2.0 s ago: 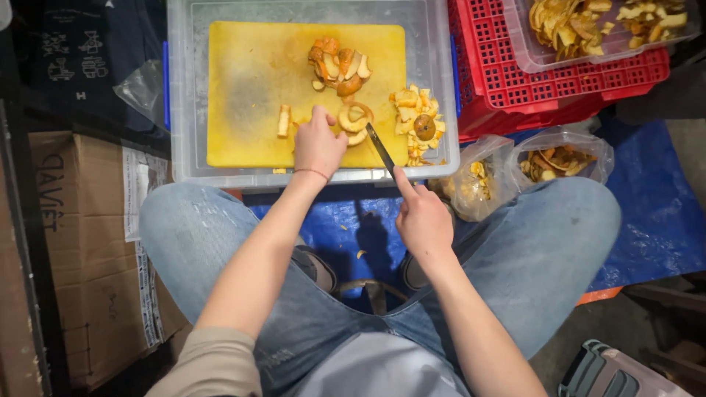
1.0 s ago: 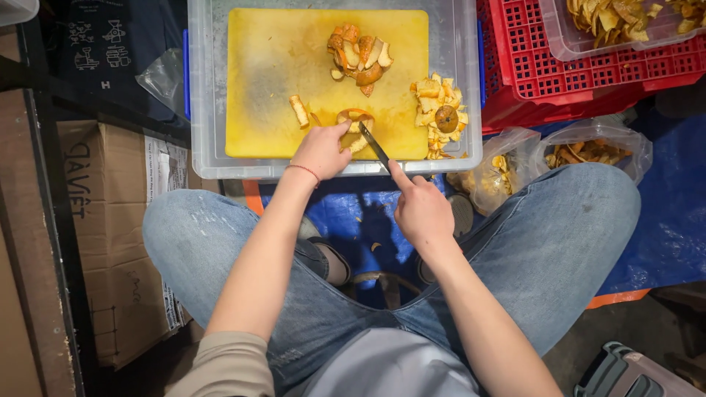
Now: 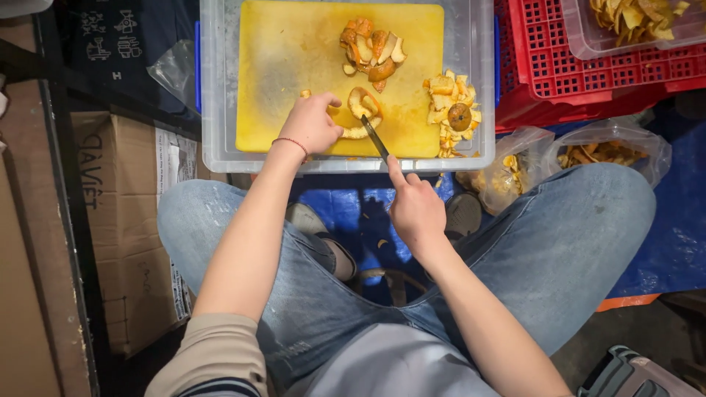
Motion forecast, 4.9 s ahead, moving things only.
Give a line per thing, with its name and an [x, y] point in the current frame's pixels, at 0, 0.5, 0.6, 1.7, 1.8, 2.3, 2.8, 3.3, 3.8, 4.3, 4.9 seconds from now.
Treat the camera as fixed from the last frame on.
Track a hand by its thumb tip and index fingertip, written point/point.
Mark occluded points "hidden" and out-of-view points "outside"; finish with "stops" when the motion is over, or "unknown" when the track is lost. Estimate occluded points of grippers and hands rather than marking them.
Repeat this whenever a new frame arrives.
knife with red handle: [381, 149] [383, 152] [383, 152] [419, 154] [418, 155] [409, 141] [406, 142] [404, 141] [408, 162] [409, 152] [401, 135]
curled orange peel spiral: [364, 106] [364, 106] [364, 106] [383, 97] [388, 101] [390, 116] [389, 114] [391, 116] [394, 107] [386, 118] [396, 129]
curved pale peel strip: [354, 132] [353, 134] [350, 133] [306, 116] stops
curved orange peel strip: hidden hidden hidden hidden hidden hidden hidden [364, 125] [339, 108] stops
left hand: [339, 132]/[340, 109] [341, 137]/[331, 116] [337, 136]/[325, 115] [377, 113]/[366, 105] [374, 112]/[371, 103] [367, 121]/[371, 108] [369, 122]/[367, 109] [361, 122]/[358, 110] [329, 106]/[323, 90] [385, 121]/[379, 125] [388, 137]/[383, 143]
right hand: [405, 198]/[392, 159] [405, 201]/[393, 160] [405, 199]/[394, 161] [431, 189]/[428, 154] [434, 191]/[427, 156] [428, 193]/[419, 153] [422, 194]/[417, 153] [420, 195]/[414, 155] [418, 192]/[418, 157] [418, 192]/[417, 154] [409, 189]/[406, 148]

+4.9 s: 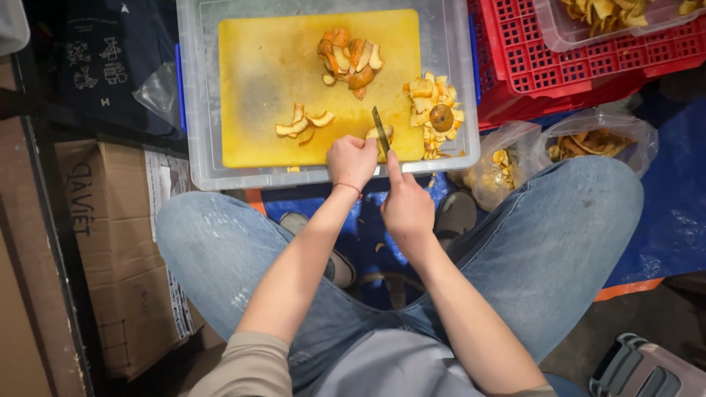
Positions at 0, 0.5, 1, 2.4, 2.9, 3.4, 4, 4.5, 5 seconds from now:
knife with red handle: [384, 141] [442, 139] [442, 152] [411, 153] [425, 156] [432, 182] [398, 173] stops
curled orange peel spiral: [378, 136] [389, 138] [391, 135] hidden [345, 117] hidden hidden hidden hidden
short pale peel strip: [298, 114] [298, 114] [298, 114] [339, 48] hidden hidden hidden hidden hidden
curved pale peel strip: [291, 129] [291, 129] [291, 129] [329, 61] hidden hidden hidden hidden hidden
curved orange peel strip: [320, 120] [320, 120] [320, 120] [349, 48] hidden hidden hidden hidden hidden
oval orange peel piece: hidden hidden hidden hidden hidden [330, 80] [362, 139] [367, 145] [372, 143]
left hand: [372, 143]/[369, 149] [379, 139]/[379, 136] [388, 139]/[385, 119] [353, 64]/[322, 24] [354, 112]/[351, 109] [330, 86]/[327, 78] [354, 136]/[356, 122] [367, 150]/[363, 138] [373, 151]/[369, 136]
right hand: [396, 193]/[390, 153] [439, 174]/[452, 130] [442, 177]/[454, 141] [414, 182]/[420, 148] [424, 182]/[440, 149] [431, 202]/[437, 177] [408, 196]/[412, 170] stops

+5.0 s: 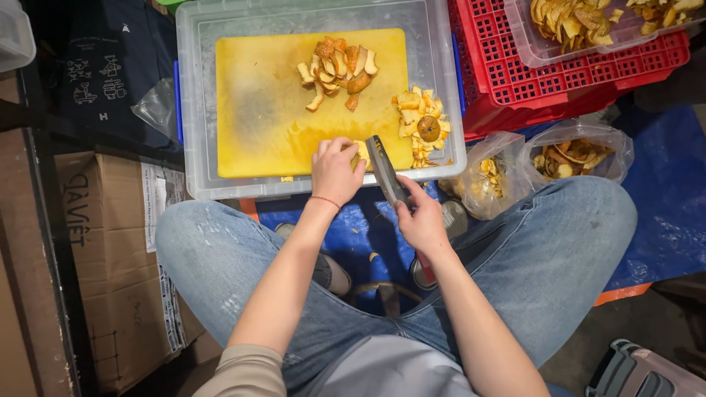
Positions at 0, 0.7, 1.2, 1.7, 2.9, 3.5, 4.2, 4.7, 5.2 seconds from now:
knife with red handle: [388, 181] [383, 179] [380, 182] [375, 178] [394, 175] [447, 183] [394, 175] [393, 180] [392, 186]
oval orange peel piece: [362, 154] [360, 156] [358, 155] [357, 154] [368, 137] [364, 154] stops
left hand: [363, 162]/[359, 148] [357, 163]/[358, 152] [356, 162]/[358, 153] [356, 160]/[357, 153] [376, 138]/[374, 122] [356, 124]/[364, 112] [356, 158]/[368, 149] [355, 160]/[363, 151] [355, 151]/[354, 144]
right hand: [399, 204]/[397, 176] [391, 201]/[394, 173] [385, 203]/[388, 175] [382, 201]/[384, 173] [407, 203]/[404, 173] [450, 209]/[459, 178] [406, 201]/[405, 172] [408, 206]/[405, 177] [406, 207]/[405, 181]

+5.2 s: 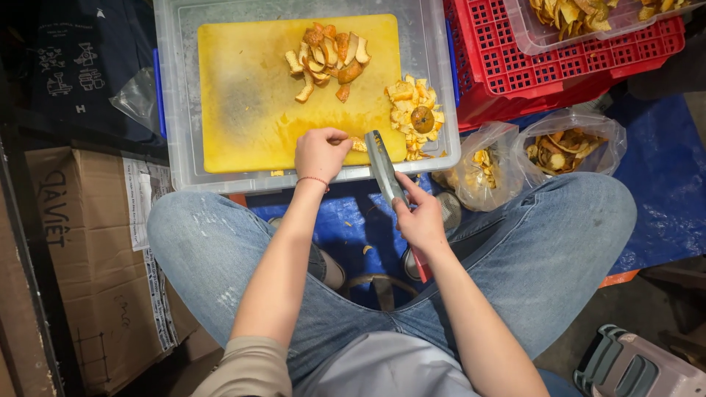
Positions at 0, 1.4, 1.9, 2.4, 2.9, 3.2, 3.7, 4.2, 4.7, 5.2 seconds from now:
knife with red handle: [386, 179] [367, 168] [368, 170] [414, 174] [429, 182] [423, 176] [412, 177] [390, 180] [377, 176] [378, 171]
oval orange peel piece: [356, 143] [355, 147] [364, 146] [375, 141] [385, 137] [318, 118] [298, 116] [278, 115] stops
long orange peel strip: [306, 89] [306, 89] [306, 89] [306, 89] [306, 89] [306, 89] [305, 89] [354, 145] [351, 135] [356, 143]
left hand: [348, 142]/[347, 135] [350, 144]/[345, 139] [356, 143]/[350, 137] [411, 112]/[408, 107] [394, 147]/[381, 127] [323, 123]/[320, 118] [307, 99]/[303, 91] [350, 148]/[347, 142] [354, 151]/[352, 144] [357, 156]/[351, 134]
right hand: [400, 201]/[400, 174] [373, 189]/[378, 162] [374, 192]/[377, 163] [421, 190]/[425, 165] [435, 201]/[440, 176] [427, 198]/[434, 173] [416, 200]/[424, 173] [398, 203]/[400, 176] [390, 197]/[390, 173] [390, 194]/[391, 168]

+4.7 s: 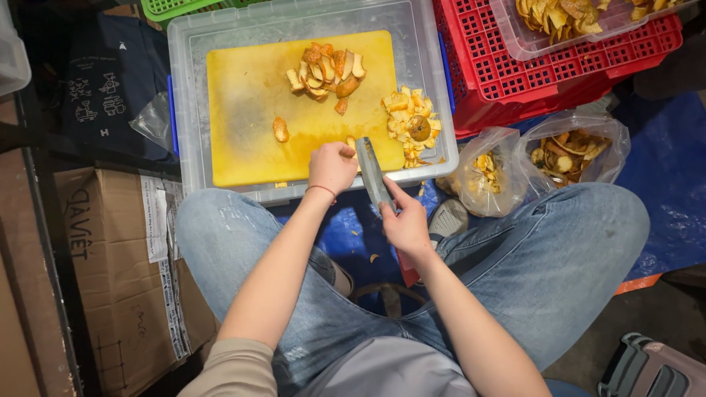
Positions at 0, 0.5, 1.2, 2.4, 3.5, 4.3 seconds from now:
knife with red handle: [375, 184] [376, 179] [375, 177] [366, 174] [430, 167] [395, 172]
left hand: [354, 161]/[352, 154] [355, 165]/[349, 144] [355, 165]/[351, 148] [354, 166]/[350, 149] [361, 158]/[354, 136] [291, 82]/[283, 85]
right hand: [389, 204]/[388, 181] [388, 201]/[389, 176] [384, 198]/[385, 172] [373, 194]/[374, 168] [431, 188]/[441, 161] [402, 197]/[408, 169]

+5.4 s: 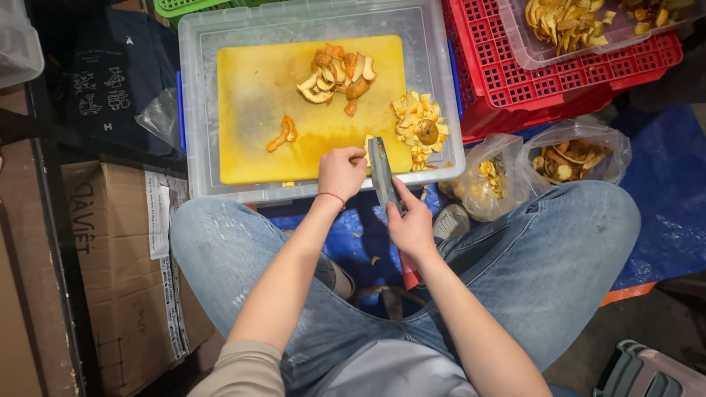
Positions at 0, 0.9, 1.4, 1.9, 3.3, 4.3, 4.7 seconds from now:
knife with red handle: [384, 183] [388, 174] [385, 173] [383, 168] [377, 177] [417, 174] [398, 173]
pale orange peel piece: [367, 150] [371, 149] [370, 148] [368, 151] [366, 151] [367, 151] [275, 134]
left hand: [365, 159]/[366, 152] [367, 156]/[369, 139] [367, 156]/[366, 139] [366, 156]/[367, 139] [366, 157]/[367, 142] [367, 155]/[365, 142] [272, 133]/[276, 125]
right hand: [394, 204]/[397, 179] [393, 197]/[398, 170] [389, 194]/[396, 167] [386, 187]/[393, 159] [379, 201]/[385, 171] [420, 194]/[426, 167] [401, 195]/[408, 167]

